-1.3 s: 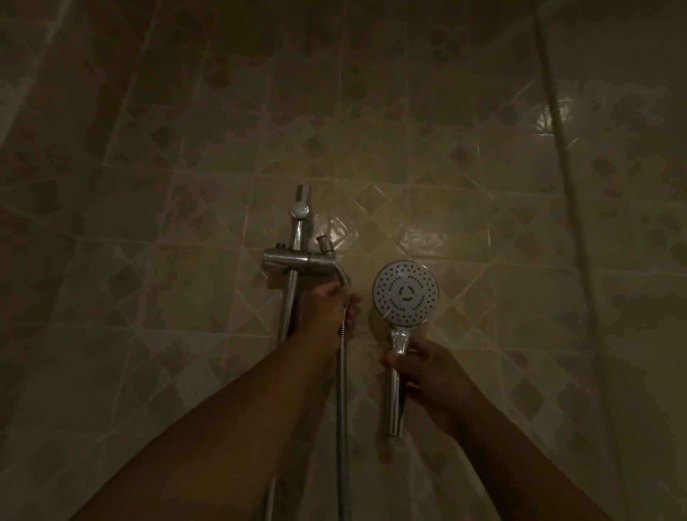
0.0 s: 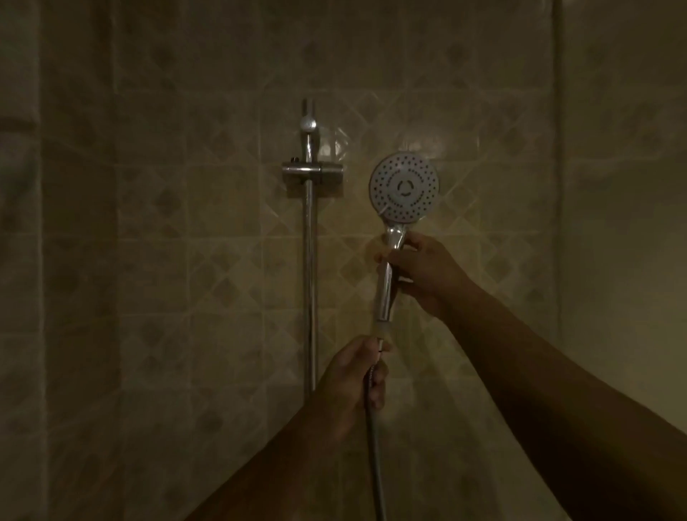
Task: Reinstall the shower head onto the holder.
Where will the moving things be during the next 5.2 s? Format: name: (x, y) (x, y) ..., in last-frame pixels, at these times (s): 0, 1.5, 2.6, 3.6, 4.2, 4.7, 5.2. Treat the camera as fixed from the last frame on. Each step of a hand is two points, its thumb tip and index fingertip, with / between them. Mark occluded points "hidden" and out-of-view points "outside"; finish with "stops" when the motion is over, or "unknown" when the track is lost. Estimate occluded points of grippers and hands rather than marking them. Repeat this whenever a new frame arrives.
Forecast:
chrome handheld shower head: (398, 215) (335, 422) (315, 464) (323, 466) (340, 483) (341, 461) outside
flexible metal shower hose: (374, 440) outside outside outside outside outside outside
left hand: (379, 339)/(393, 350) outside outside outside outside outside outside
right hand: (380, 253)/(379, 238) (314, 475)/(322, 458) (316, 491)/outside (320, 492)/(289, 518) (311, 518)/outside (346, 485)/(276, 512) outside

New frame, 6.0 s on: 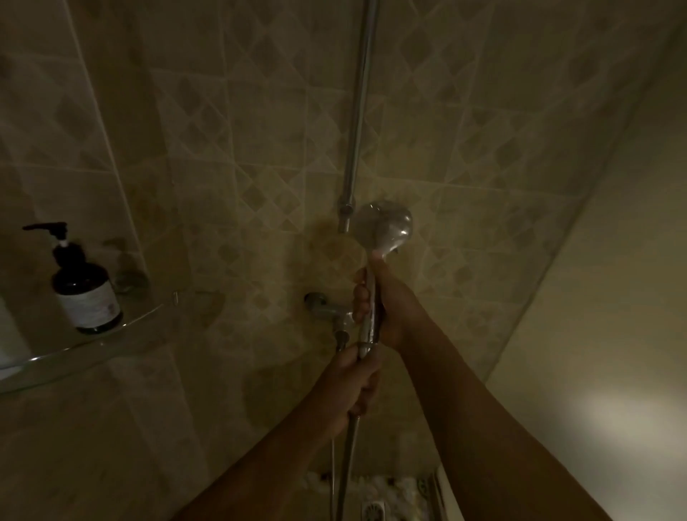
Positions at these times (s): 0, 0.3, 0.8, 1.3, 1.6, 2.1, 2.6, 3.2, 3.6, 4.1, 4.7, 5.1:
chrome handheld shower head: (378, 249) (392, 247) (405, 216) (375, 235) (387, 220) (385, 258) (400, 221) (372, 245) (385, 223) (391, 269) (388, 230) (393, 260)
flexible metal shower hose: (350, 446) (339, 438) (354, 445) (339, 446) (351, 458) (337, 454) (361, 462) (352, 456) (348, 458) (339, 454) (356, 453) (340, 450)
left hand: (383, 349)/(377, 362) (378, 344)/(381, 349) (391, 350)/(375, 366) (376, 353)/(372, 364) (387, 354)/(374, 369) (372, 354)/(369, 363) (391, 359)/(374, 374) (381, 362)/(372, 378) (379, 358)/(369, 377) (376, 364)/(369, 377) (384, 352)/(372, 370) (376, 365)/(369, 381)
right hand: (370, 250)/(356, 280) (376, 253)/(360, 276) (398, 234)/(340, 244) (359, 264)/(352, 282) (396, 237)/(339, 253) (364, 277)/(357, 277) (390, 253)/(346, 248) (358, 278)/(359, 282) (381, 266)/(344, 262) (364, 292)/(369, 296) (366, 270)/(349, 272) (364, 291)/(366, 305)

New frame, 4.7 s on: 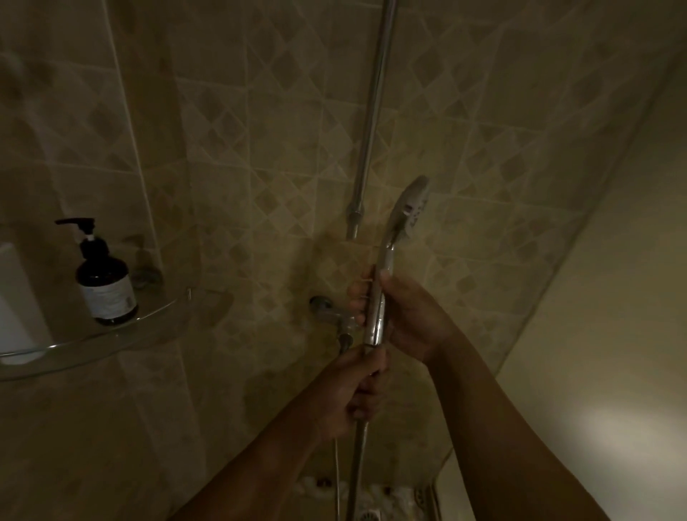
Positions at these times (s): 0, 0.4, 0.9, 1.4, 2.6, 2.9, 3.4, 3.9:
chrome handheld shower head: (396, 236) (400, 266) (397, 230) (388, 266) (430, 284) (422, 263) (414, 270) (449, 248)
flexible metal shower hose: (360, 446) (343, 446) (361, 455) (328, 462) (338, 392) (365, 462) (346, 486) (387, 457)
left hand: (389, 351)/(377, 369) (380, 366)/(373, 380) (390, 359)/(386, 379) (376, 362)/(369, 375) (397, 379)/(394, 386) (405, 368)/(392, 383) (398, 372)/(391, 393) (438, 348)/(441, 356)
right hand: (374, 273)/(358, 275) (371, 294)/(372, 308) (402, 256)/(346, 258) (371, 275)/(362, 293) (391, 289)/(392, 308) (386, 282)/(398, 300) (376, 299)/(386, 308) (412, 274)/(418, 289)

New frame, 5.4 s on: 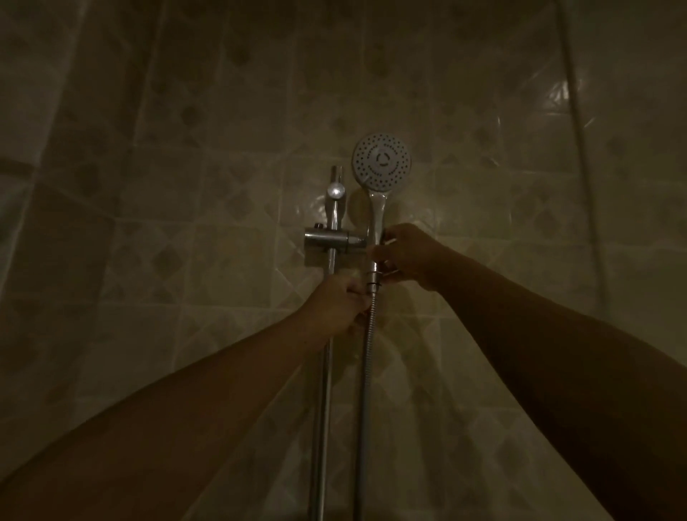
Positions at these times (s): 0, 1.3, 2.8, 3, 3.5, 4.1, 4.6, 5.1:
chrome handheld shower head: (379, 187) (381, 140) (374, 152) (373, 151) (370, 148) (367, 148) (392, 146) (415, 166)
flexible metal shower hose: (364, 403) (373, 346) (360, 368) (359, 381) (355, 394) (360, 387) (369, 366) (401, 393)
left hand: (371, 299)/(376, 300) (369, 254)/(377, 266) (361, 274)/(365, 270) (358, 280)/(364, 279) (361, 308)/(368, 312) (361, 324)/(372, 318) (365, 273)/(374, 256) (405, 283)/(407, 281)
right hand: (369, 252)/(369, 247) (366, 197)/(371, 197) (357, 207)/(363, 208) (356, 209)/(366, 212) (360, 229)/(362, 225) (355, 223)/(360, 224) (363, 213)/(366, 217) (391, 248)/(399, 246)

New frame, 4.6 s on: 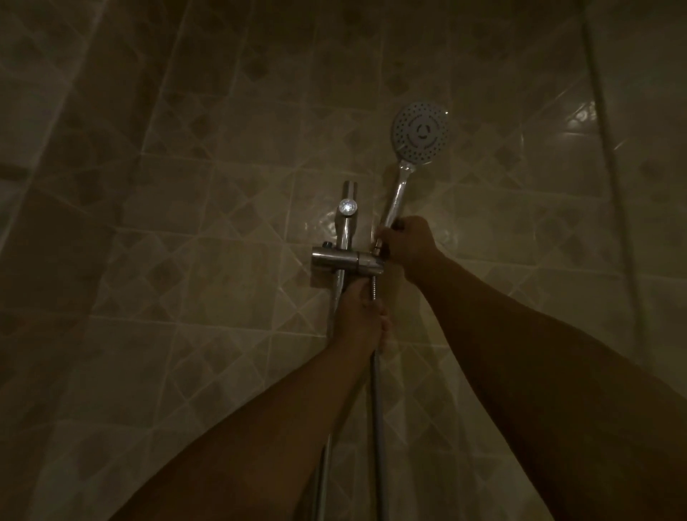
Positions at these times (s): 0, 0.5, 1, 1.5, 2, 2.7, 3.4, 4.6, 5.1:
chrome handheld shower head: (410, 161) (435, 183) (557, 322) outside outside outside outside outside outside
flexible metal shower hose: (378, 403) (413, 438) outside outside hidden hidden hidden hidden hidden
left hand: (376, 297)/(386, 279) (420, 310)/(423, 308) (566, 485)/outside outside unknown
right hand: (376, 231)/(379, 235) (406, 270)/(414, 269) (507, 379)/(499, 369) outside outside outside outside outside outside

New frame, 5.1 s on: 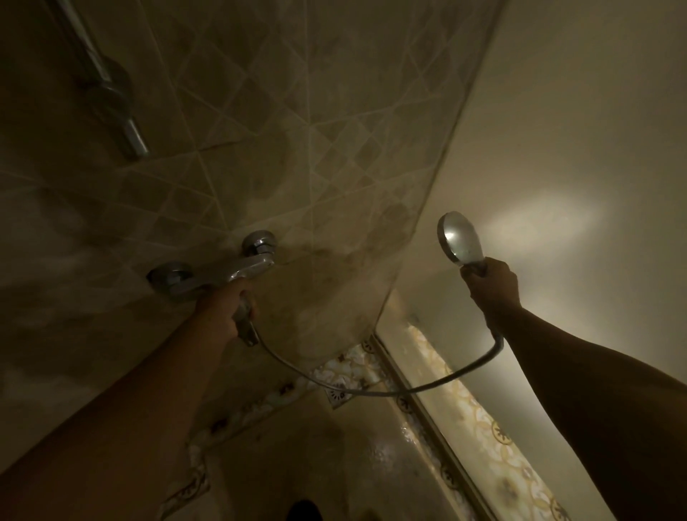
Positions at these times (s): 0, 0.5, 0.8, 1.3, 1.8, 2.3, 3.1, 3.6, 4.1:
chrome handheld shower head: (470, 260) (470, 270) (476, 274) (462, 260) (366, 131) outside hidden hidden hidden
flexible metal shower hose: (381, 394) (384, 401) (385, 400) (381, 416) (305, 427) (318, 224) outside outside hidden
chrome faucet lever: (246, 323) (246, 324) (246, 323) (239, 314) (232, 314) (232, 314) hidden hidden hidden
left hand: (253, 286)/(250, 294) (252, 285)/(250, 295) (251, 285)/(249, 293) (249, 284)/(252, 306) (247, 290)/(248, 272) (307, 118)/(306, 91) unknown
right hand: (464, 269)/(466, 278) (465, 277)/(468, 286) (470, 282)/(472, 287) (450, 269)/(455, 278) (337, 131)/(351, 169) outside unknown

